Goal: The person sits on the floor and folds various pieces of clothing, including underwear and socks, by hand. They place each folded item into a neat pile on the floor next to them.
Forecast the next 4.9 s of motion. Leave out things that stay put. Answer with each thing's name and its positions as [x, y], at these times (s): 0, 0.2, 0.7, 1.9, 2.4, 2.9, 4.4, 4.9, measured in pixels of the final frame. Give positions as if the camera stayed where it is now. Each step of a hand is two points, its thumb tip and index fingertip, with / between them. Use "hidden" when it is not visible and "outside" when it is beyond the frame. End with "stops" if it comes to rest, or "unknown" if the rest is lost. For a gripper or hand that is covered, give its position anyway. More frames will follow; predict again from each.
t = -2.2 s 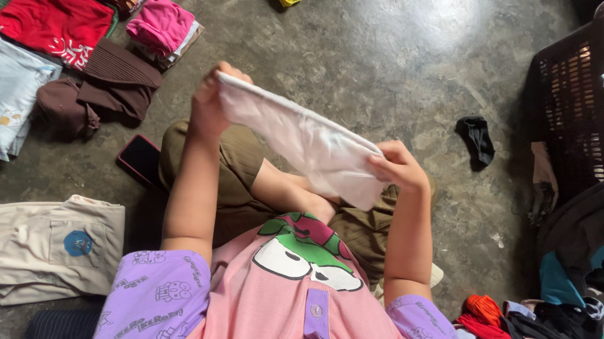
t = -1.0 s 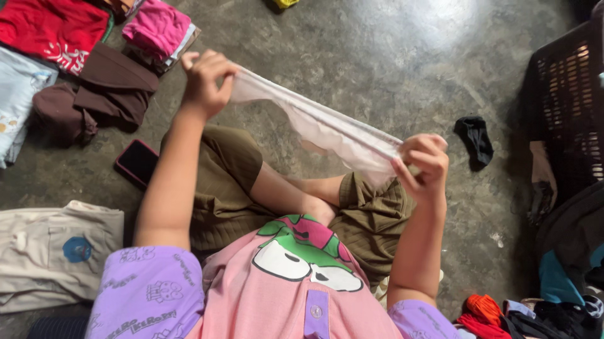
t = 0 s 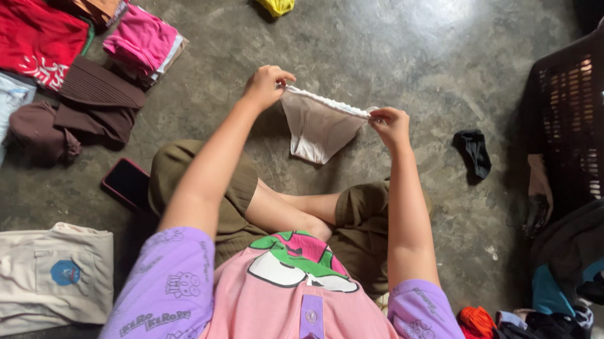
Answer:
white underwear: [321, 122] [313, 121] [299, 134] [317, 129] [320, 125] [327, 131] [312, 131] [237, 78]
left hand: [281, 88]/[290, 83] [262, 119]/[274, 118] [306, 153]/[310, 143] [319, 119]/[311, 101] [304, 127]/[293, 104] [309, 153]/[319, 143] [315, 131]/[306, 126] [237, 89]/[223, 87]
right hand: [370, 121]/[371, 114] [359, 147]/[358, 141] [321, 154]/[322, 139] [328, 156]/[342, 124] [321, 161]/[327, 137] [323, 163]/[318, 158] [309, 145]/[315, 126] [308, 148]/[318, 125]

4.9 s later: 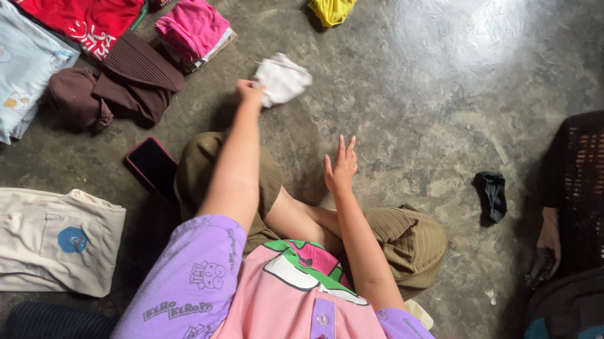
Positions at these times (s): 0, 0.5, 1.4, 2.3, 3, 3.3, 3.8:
white underwear: [281, 79] [229, 64] [217, 54] stops
black shorts with number 08: hidden hidden outside outside outside outside [537, 283]
dark gray underwear: hidden hidden outside outside [429, 169] stops
bunch of red, orange and patterned clothes: outside outside outside outside [432, 228] stops
left hand: [268, 85]/[255, 80] [213, 68]/[174, 66] [408, 187]/[422, 181] [412, 258]/[432, 251] [411, 249]/[437, 233] [416, 254]/[441, 234] [419, 255]/[440, 230]
right hand: [326, 158]/[341, 138] [318, 162]/[333, 135] [415, 195]/[433, 180] [439, 331]/outside [460, 273]/[473, 275] [473, 322]/outside [456, 245]/[462, 241]

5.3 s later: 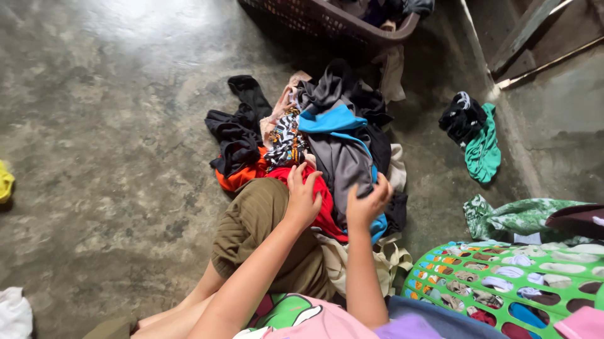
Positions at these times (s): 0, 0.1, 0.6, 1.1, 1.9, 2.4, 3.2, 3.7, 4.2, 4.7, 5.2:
black shorts with number 08: hidden hidden hidden [339, 178] [120, 264] [119, 280] outside outside [110, 308] outside outside
left hand: [317, 194]/[319, 174] [318, 194]/[319, 175] [314, 193]/[315, 179] [186, 231]/[175, 220] [68, 282]/[81, 268] [164, 264]/[158, 269] [142, 275]/[139, 268] [110, 262]/[100, 246] [175, 274]/[167, 247] [97, 311]/[94, 284] outside
right hand: [352, 189]/[369, 178] [337, 172]/[343, 164] [322, 170]/[331, 158] [353, 128]/[366, 130] [194, 181]/[192, 175] [164, 268]/[161, 260] [109, 277]/[112, 277] outside [174, 204]/[177, 200] [172, 262]/[153, 245] [171, 264]/[160, 269]

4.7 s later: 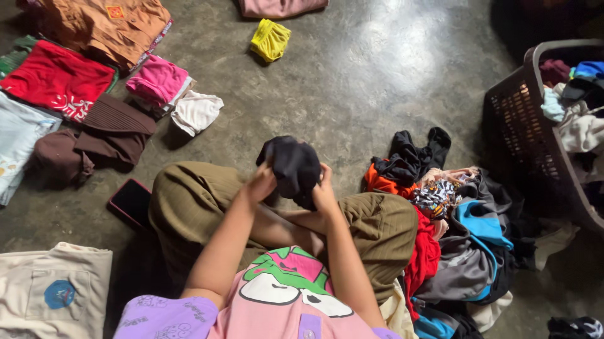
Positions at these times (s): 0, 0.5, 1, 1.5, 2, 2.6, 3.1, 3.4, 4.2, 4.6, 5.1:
black shorts with number 08: [291, 168] [290, 189] [327, 176] [302, 189] [315, 196] [326, 194] [349, 178] [344, 190] [334, 179] [329, 132] [315, 134]
left hand: [279, 164]/[291, 150] [246, 150]/[258, 166] [286, 179]/[298, 167] [307, 180]/[320, 166] [318, 186]/[328, 172] [322, 196]/[332, 182] [291, 167]/[269, 132] [319, 209]/[333, 174] [304, 164]/[312, 159] [292, 99]/[302, 98] [281, 180]/[292, 175]
right hand: [314, 187]/[318, 166] [330, 187]/[318, 183] [337, 177]/[332, 167] [280, 221]/[273, 208] [337, 184]/[335, 184] [355, 183]/[350, 187] [401, 185]/[396, 180] [338, 214]/[335, 201] [369, 181]/[376, 170] [377, 123]/[381, 116] [344, 175]/[346, 167]

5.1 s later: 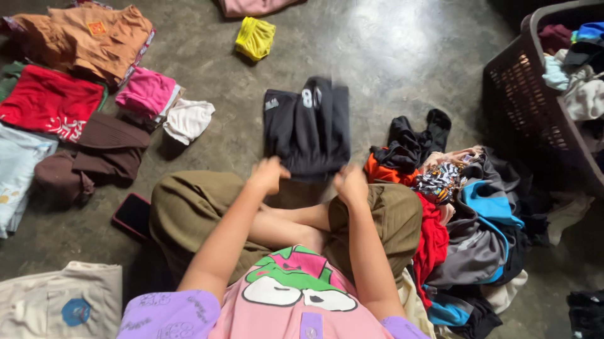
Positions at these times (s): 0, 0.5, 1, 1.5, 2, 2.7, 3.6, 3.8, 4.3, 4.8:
black shorts with number 08: [307, 127] [310, 132] [328, 172] [315, 107] [300, 127] [326, 169] [336, 131] [327, 146] [314, 146] [318, 157]
left hand: [277, 177]/[288, 171] [306, 175]/[294, 163] [266, 148]/[282, 125] [288, 148]/[285, 132] [292, 173]/[291, 163] [310, 173]/[318, 162] [328, 131]/[321, 95] [319, 119]/[318, 103] [283, 168]/[291, 161] [305, 154]/[302, 136]
right hand: [340, 167]/[342, 158] [314, 184]/[310, 179] [382, 155]/[373, 130] [356, 137]/[360, 113] [333, 164]/[327, 152] [340, 154]/[337, 140] [340, 124]/[351, 104] [333, 125]/[344, 103] [306, 188]/[308, 174] [330, 152]/[341, 131]

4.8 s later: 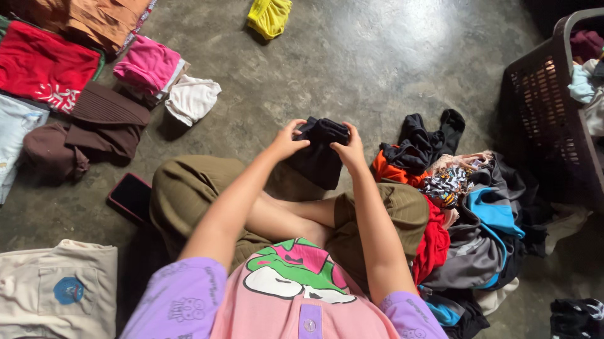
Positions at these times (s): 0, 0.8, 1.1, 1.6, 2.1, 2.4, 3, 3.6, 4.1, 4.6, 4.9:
black shorts with number 08: [319, 149] [320, 146] [314, 148] [298, 141] [272, 95] [224, 47] [187, 15] stops
dark gray underwear: [412, 144] [412, 144] [412, 144] [412, 144] [412, 144] [412, 144] [412, 144] [424, 139] [320, 134] [291, 146] [287, 146]
left hand: [305, 144]/[303, 125] [302, 151]/[285, 146] [301, 150]/[299, 152] [287, 142]/[288, 137] [259, 109]/[240, 86] [254, 87]/[232, 70] [240, 92]/[230, 89] [291, 128]/[284, 118] [300, 153]/[299, 137] [266, 158]/[266, 137] [279, 169]/[277, 152]
right hand: [332, 145]/[345, 123] [300, 154]/[313, 134] [299, 158]/[303, 139] [287, 164]/[298, 141] [271, 133]/[263, 107] [234, 84]/[226, 62] [230, 80]/[223, 58] [387, 144]/[399, 142] [345, 149]/[337, 138] [317, 167]/[307, 157] [303, 174]/[298, 165]

